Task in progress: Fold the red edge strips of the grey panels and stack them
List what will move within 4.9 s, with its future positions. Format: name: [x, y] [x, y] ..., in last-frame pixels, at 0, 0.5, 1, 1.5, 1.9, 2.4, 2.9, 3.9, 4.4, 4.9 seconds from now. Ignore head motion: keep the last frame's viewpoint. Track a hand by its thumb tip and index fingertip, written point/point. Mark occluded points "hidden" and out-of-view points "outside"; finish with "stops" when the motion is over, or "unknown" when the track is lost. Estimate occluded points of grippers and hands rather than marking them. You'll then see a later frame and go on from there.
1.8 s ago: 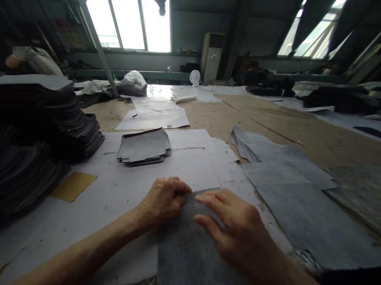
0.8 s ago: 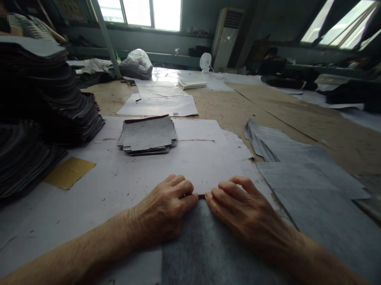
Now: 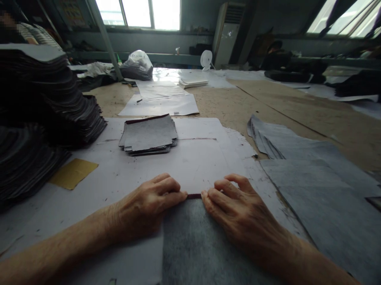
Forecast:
grey panel with red edge strip: [211, 249] [205, 245] [202, 244] [218, 253] [231, 250] [228, 241] [227, 237] [225, 255] [218, 252] [209, 212]
left hand: [172, 199]/[192, 199] [166, 203]/[182, 204] [149, 207]/[165, 208] [205, 184]/[219, 171] [223, 194]/[232, 188] [226, 197]/[241, 198] [228, 203]/[245, 196] [222, 199]/[226, 190] [237, 200]/[237, 203] [192, 188]/[194, 195]
right hand: [211, 204]/[203, 202] [206, 203]/[191, 193] [207, 202]/[188, 193] [220, 201]/[206, 188] [271, 218]/[247, 202] [266, 218]/[243, 198] [265, 215]/[246, 199] [259, 197]/[246, 187] [242, 197]/[240, 206] unknown

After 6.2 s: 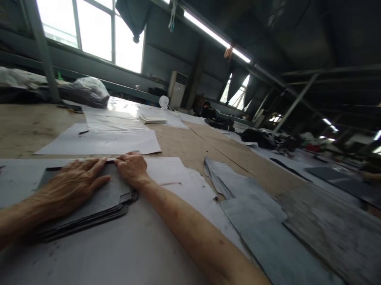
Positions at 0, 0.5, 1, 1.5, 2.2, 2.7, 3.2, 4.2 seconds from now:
grey panel with red edge strip: [262, 236] [262, 236] [262, 236] [269, 237] [282, 255] [281, 250] [269, 235] outside
left hand: [106, 173]/[105, 161] [92, 185]/[105, 179] [141, 191]/[138, 168] outside/[270, 280] [273, 278]/[266, 265] [272, 274]/[268, 266] outside/[287, 282] [286, 284]/[269, 263]
right hand: [119, 156]/[123, 156] [122, 164]/[131, 154] [271, 275]/[272, 264] [291, 272]/outside outside outside [301, 274]/outside outside

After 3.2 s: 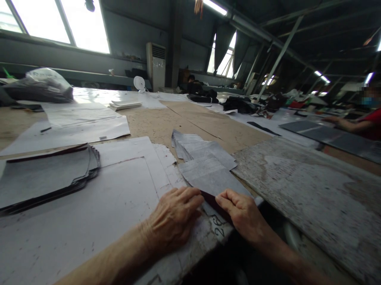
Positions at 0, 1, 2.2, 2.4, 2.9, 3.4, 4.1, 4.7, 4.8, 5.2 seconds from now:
grey panel with red edge strip: [214, 179] [334, 176] [140, 255] [137, 255] [132, 258] [131, 256] [128, 252] [128, 248] stops
left hand: [200, 210]/[207, 202] [201, 202]/[201, 194] [114, 212]/[123, 211] [113, 211]/[123, 214] [103, 217]/[120, 219] [103, 219]/[121, 220] [90, 219]/[104, 222] [78, 232]/[93, 234] stops
right hand: [219, 195]/[221, 208] [352, 144]/[345, 148] [151, 206]/[142, 197] [149, 205]/[141, 205] [146, 214]/[138, 214] [131, 218]/[124, 224] [136, 219]/[114, 215] [136, 220]/[106, 214] [136, 220]/[104, 215] [138, 218]/[103, 211]

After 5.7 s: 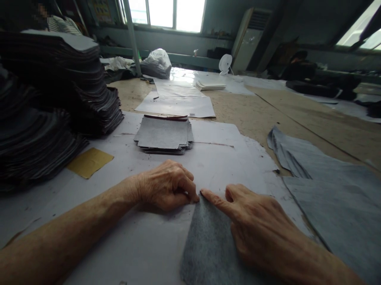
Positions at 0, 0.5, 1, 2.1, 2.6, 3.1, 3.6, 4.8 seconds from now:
grey panel with red edge strip: [231, 247] [234, 256] [257, 280] [277, 280] [272, 277] outside [269, 281] [238, 208]
left hand: [187, 196]/[194, 205] [186, 196]/[190, 206] [199, 183]/[200, 188] [274, 234]/[298, 237] [276, 236]/[300, 239] [258, 213]/[285, 214] [240, 226]/[277, 229] [224, 189]/[218, 197]
right hand: [239, 219]/[202, 193] [241, 219]/[199, 191] [335, 266]/[312, 249] [334, 279]/[296, 243] [337, 271]/[319, 238] [327, 272]/[292, 235] [327, 274]/[287, 230] [251, 184]/[255, 197]

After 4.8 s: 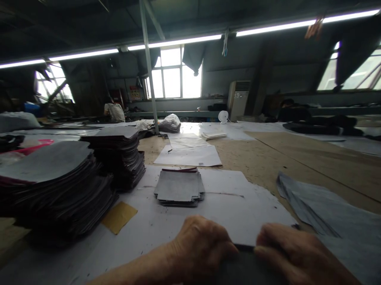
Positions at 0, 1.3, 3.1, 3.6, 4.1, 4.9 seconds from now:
grey panel with red edge strip: [245, 269] [180, 189] [180, 186] [185, 190] stops
grey panel with red edge strip: [354, 257] [354, 257] [354, 257] [354, 257] [354, 257] outside
left hand: [233, 249]/[230, 259] [167, 171]/[168, 170] [165, 170]/[162, 167] unknown
right hand: [257, 243]/[265, 259] [191, 165]/[193, 163] [193, 170]/[196, 165] [206, 198]/[213, 187] outside outside

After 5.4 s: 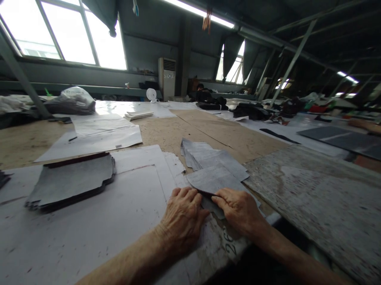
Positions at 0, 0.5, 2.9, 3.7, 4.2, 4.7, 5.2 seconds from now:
grey panel with red edge strip: [219, 184] [217, 182] [145, 256] [133, 273] [128, 276] [126, 275] [121, 271]
left hand: [207, 209]/[207, 203] [202, 202]/[200, 197] [118, 233]/[128, 222] [114, 228]/[128, 227] [108, 236]/[129, 228] [96, 238]/[118, 229] [82, 247]/[104, 235]

